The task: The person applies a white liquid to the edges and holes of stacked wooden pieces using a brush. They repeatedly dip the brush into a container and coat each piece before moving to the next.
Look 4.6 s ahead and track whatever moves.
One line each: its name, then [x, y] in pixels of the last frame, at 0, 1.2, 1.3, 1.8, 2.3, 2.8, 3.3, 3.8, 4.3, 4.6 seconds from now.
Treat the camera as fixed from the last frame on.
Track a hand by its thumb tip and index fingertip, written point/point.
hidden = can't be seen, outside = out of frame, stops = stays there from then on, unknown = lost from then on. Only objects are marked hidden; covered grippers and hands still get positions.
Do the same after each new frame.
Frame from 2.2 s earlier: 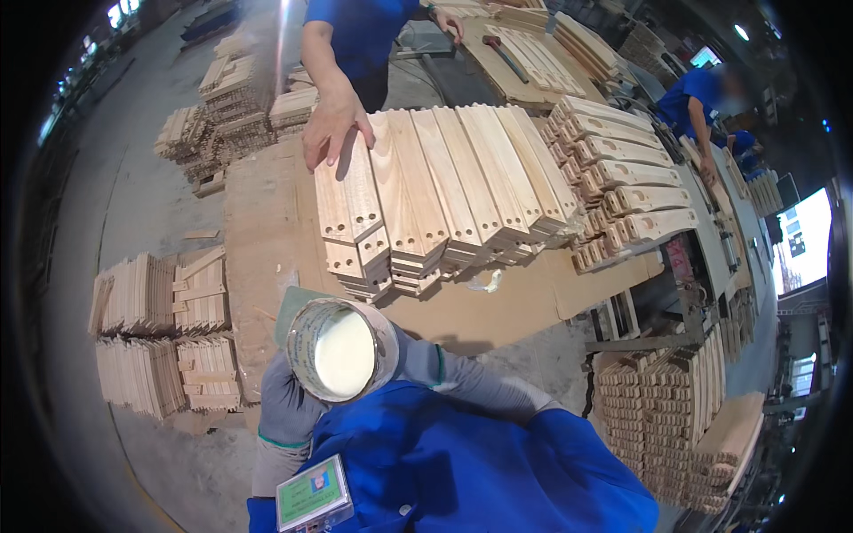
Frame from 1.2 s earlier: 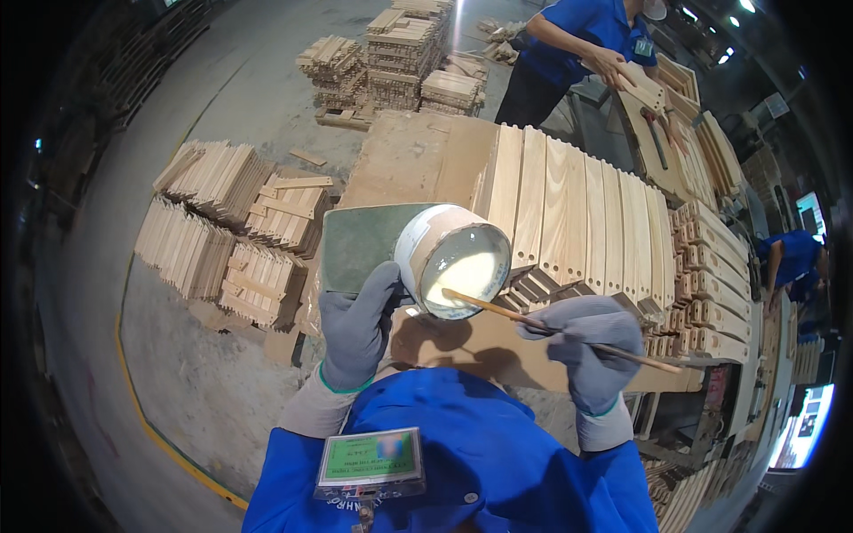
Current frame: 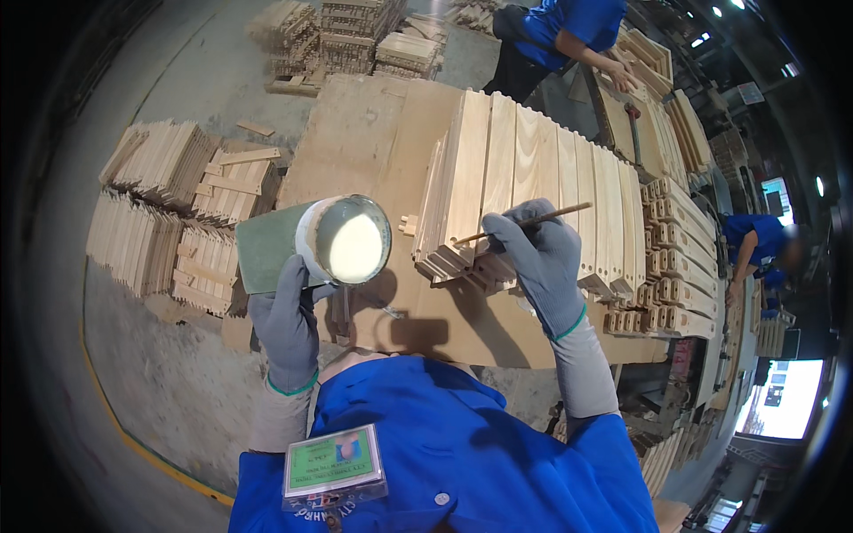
round glue cup with green flap: [336, 241] [341, 243] [345, 241] [378, 244] [403, 250] [324, 223] [325, 222] [346, 226] [402, 242] [409, 249]
thin wooden brush: [522, 224] [507, 225] [521, 225] [517, 293] [520, 257] [555, 217] [552, 220] [541, 220] [559, 274] [559, 296]
left hand: [292, 267]/[293, 240] [289, 271]/[291, 244] [296, 265]/[299, 239] [324, 268]/[332, 248] [365, 280]/[370, 255] [296, 263]/[291, 229] [308, 265]/[293, 229] [322, 268]/[311, 234] [340, 256]/[348, 233] [351, 270]/[357, 246]
right hand: [491, 225]/[497, 231] [479, 226]/[488, 231] [496, 225]/[501, 230] [503, 300]/[507, 289] [540, 245]/[535, 251] [527, 207]/[537, 223] [525, 213]/[534, 229] [510, 214]/[518, 222] [546, 278]/[555, 261] [556, 302]/[566, 290]

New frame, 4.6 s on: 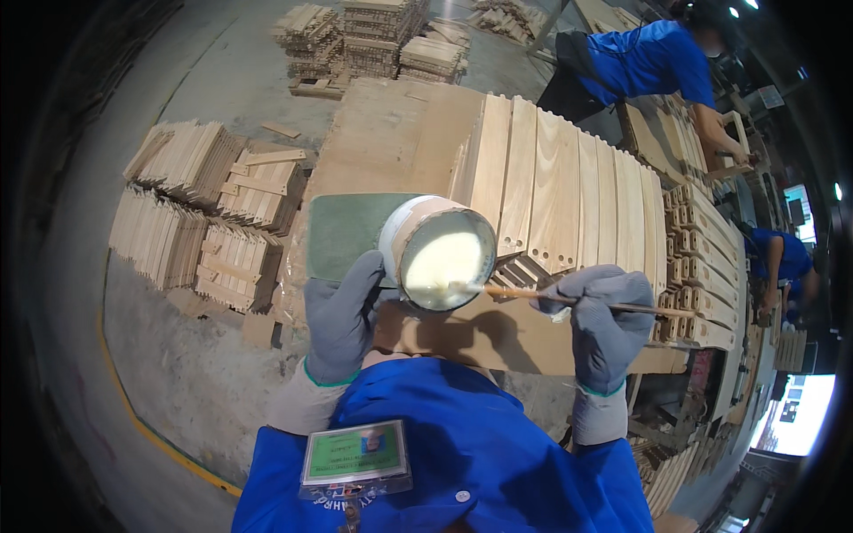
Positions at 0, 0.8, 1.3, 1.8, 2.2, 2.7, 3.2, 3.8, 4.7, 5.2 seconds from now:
round glue cup with green flap: [424, 251] [422, 241] [397, 240] [392, 238] [396, 239] [432, 248] [440, 256] [403, 242] [392, 238] [471, 262]
thin wooden brush: [570, 300] [549, 299] [593, 232] [595, 244] [587, 239] [580, 295] [539, 348] [621, 244] [610, 243] [633, 276]
left hand: [367, 269]/[374, 246] [384, 273]/[388, 252] [349, 260]/[351, 235] [338, 261]/[343, 233] [340, 260]/[346, 234] [384, 260]/[393, 240] [399, 288]/[404, 269] [352, 266]/[357, 238] [344, 267]/[351, 241] [420, 278]/[427, 254]
right hand: [567, 306]/[577, 293] [574, 303]/[575, 307] [571, 226]/[578, 237] [575, 237]/[581, 244] [563, 233]/[568, 244] [578, 290]/[583, 284] [530, 352]/[535, 342] [607, 234]/[607, 243] [595, 237]/[597, 246] [646, 267]/[646, 270]

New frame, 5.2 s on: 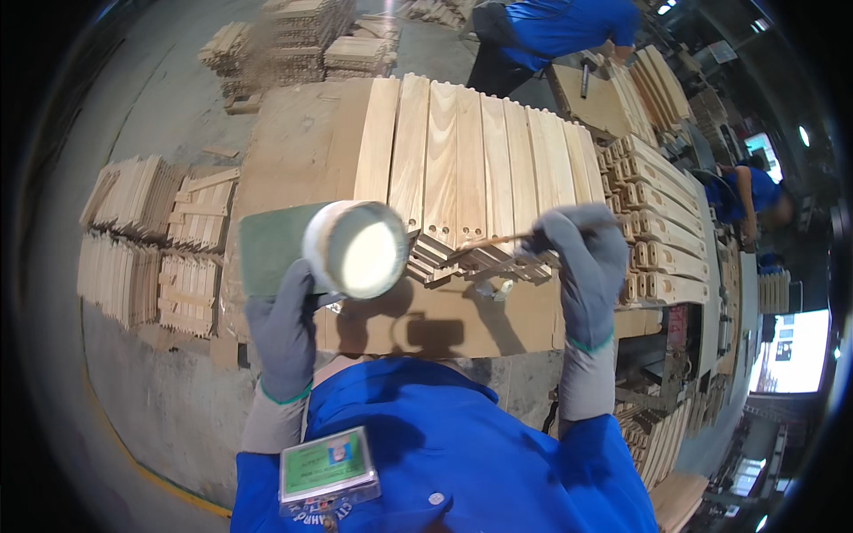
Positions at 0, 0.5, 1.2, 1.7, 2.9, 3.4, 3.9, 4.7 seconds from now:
round glue cup with green flap: [348, 248] [447, 245] [417, 261] [376, 262] [403, 250] [446, 249] [452, 238] [404, 234]
thin wooden brush: [536, 235] [551, 335] [582, 235] [553, 213] [561, 213] [600, 287] [563, 301] [577, 215]
left hand: [295, 272]/[303, 247] [412, 283]/[412, 261] [378, 289]/[385, 268] [332, 299]/[330, 269] [361, 282]/[361, 257] [395, 277]/[401, 255] [411, 274]/[415, 252] [362, 267]/[366, 241]
right hand: [550, 222]/[552, 226] [548, 360]/[560, 359] [583, 228]/[585, 227] [533, 214]/[536, 222] [541, 216]/[542, 218] [589, 291]/[597, 280] [561, 306]/[568, 301] [559, 210]/[563, 218]

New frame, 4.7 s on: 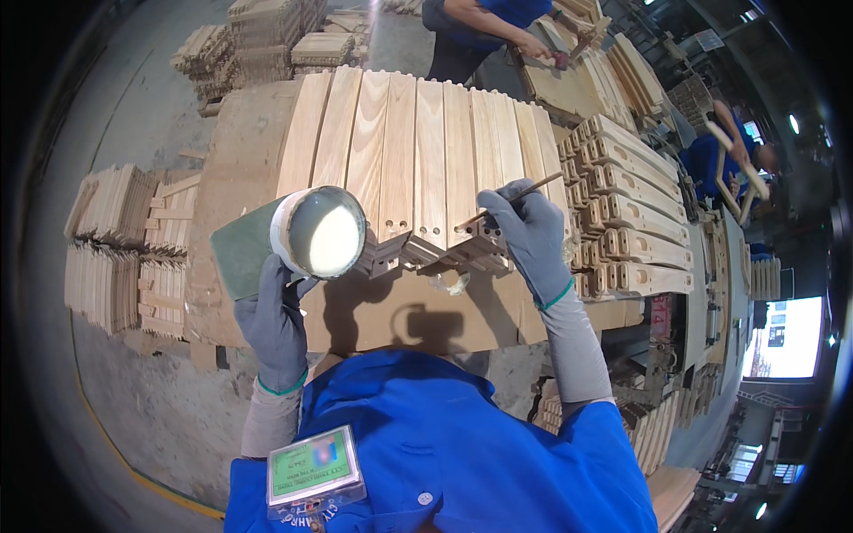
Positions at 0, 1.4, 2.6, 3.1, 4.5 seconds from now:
round glue cup with green flap: [312, 235] [356, 241] [318, 222] [315, 227] [504, 237]
thin wooden brush: [510, 200] [502, 276] [566, 219] [538, 209] [614, 314]
left hand: [270, 270]/[275, 244] [316, 275]/[322, 253] [297, 270]/[286, 232] [290, 271]/[286, 235] [474, 278]/[470, 258]
right hand: [488, 196]/[496, 204] [476, 287]/[474, 268] [548, 207]/[551, 212] [519, 206]/[524, 210] [604, 331]/[606, 327]

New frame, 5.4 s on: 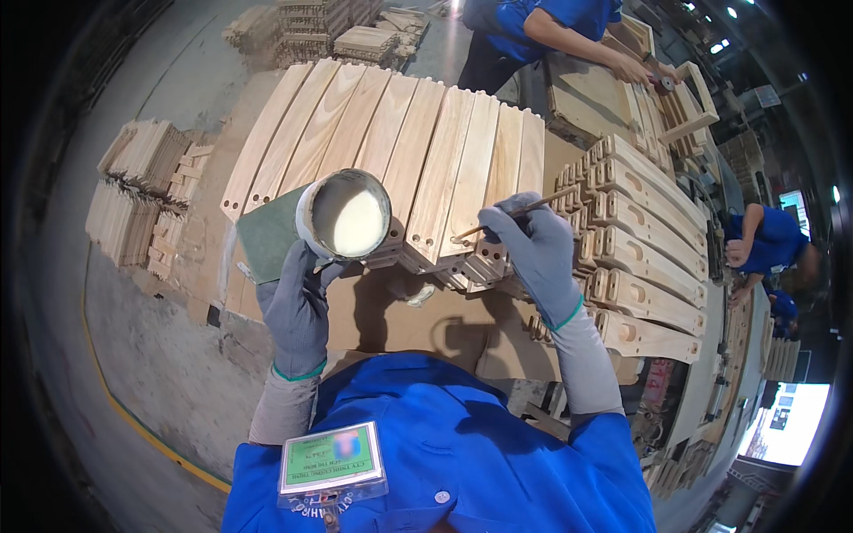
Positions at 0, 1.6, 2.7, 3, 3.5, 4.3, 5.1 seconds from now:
round glue cup with green flap: [337, 217] [390, 235] [365, 232] [359, 225] [367, 227] [406, 234] [411, 237]
thin wooden brush: [514, 213] [524, 298] [541, 234] [547, 231] [531, 230] [556, 271] [517, 321]
left hand: [296, 257]/[296, 228] [340, 275]/[343, 249] [323, 275]/[324, 241] [320, 269]/[317, 236] [335, 274]/[328, 240] [358, 260]/[369, 238] [378, 276]/[377, 249]
right hand: [487, 216]/[494, 226] [497, 309]/[511, 298] [517, 234]/[525, 241] [520, 234]/[529, 242] [505, 235]/[515, 240] [521, 266]/[526, 258] [516, 348]/[524, 332]

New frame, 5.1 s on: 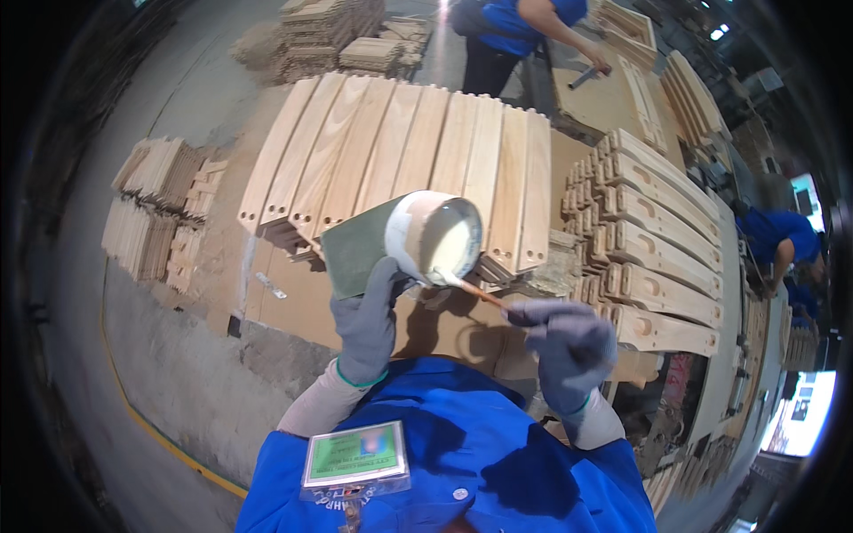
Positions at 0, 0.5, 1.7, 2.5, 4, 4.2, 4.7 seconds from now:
round glue cup with green flap: [422, 240] [392, 231] [386, 236] [384, 238] [442, 280] [441, 297] [500, 317]
thin wooden brush: [526, 316] [582, 228] [582, 235] [594, 232] [587, 378] [588, 399] [642, 413]
left hand: [392, 279]/[390, 253] [353, 272]/[361, 244] [344, 274]/[350, 246] [336, 275]/[338, 249] [388, 301]/[404, 282] [384, 307]/[392, 285] [458, 321]/[474, 303]
right hand: [526, 342]/[533, 326] [562, 225]/[566, 229] [560, 234]/[564, 241] [568, 230]/[570, 238] [553, 362]/[579, 367] [549, 384]/[580, 385] [631, 407]/[634, 398]

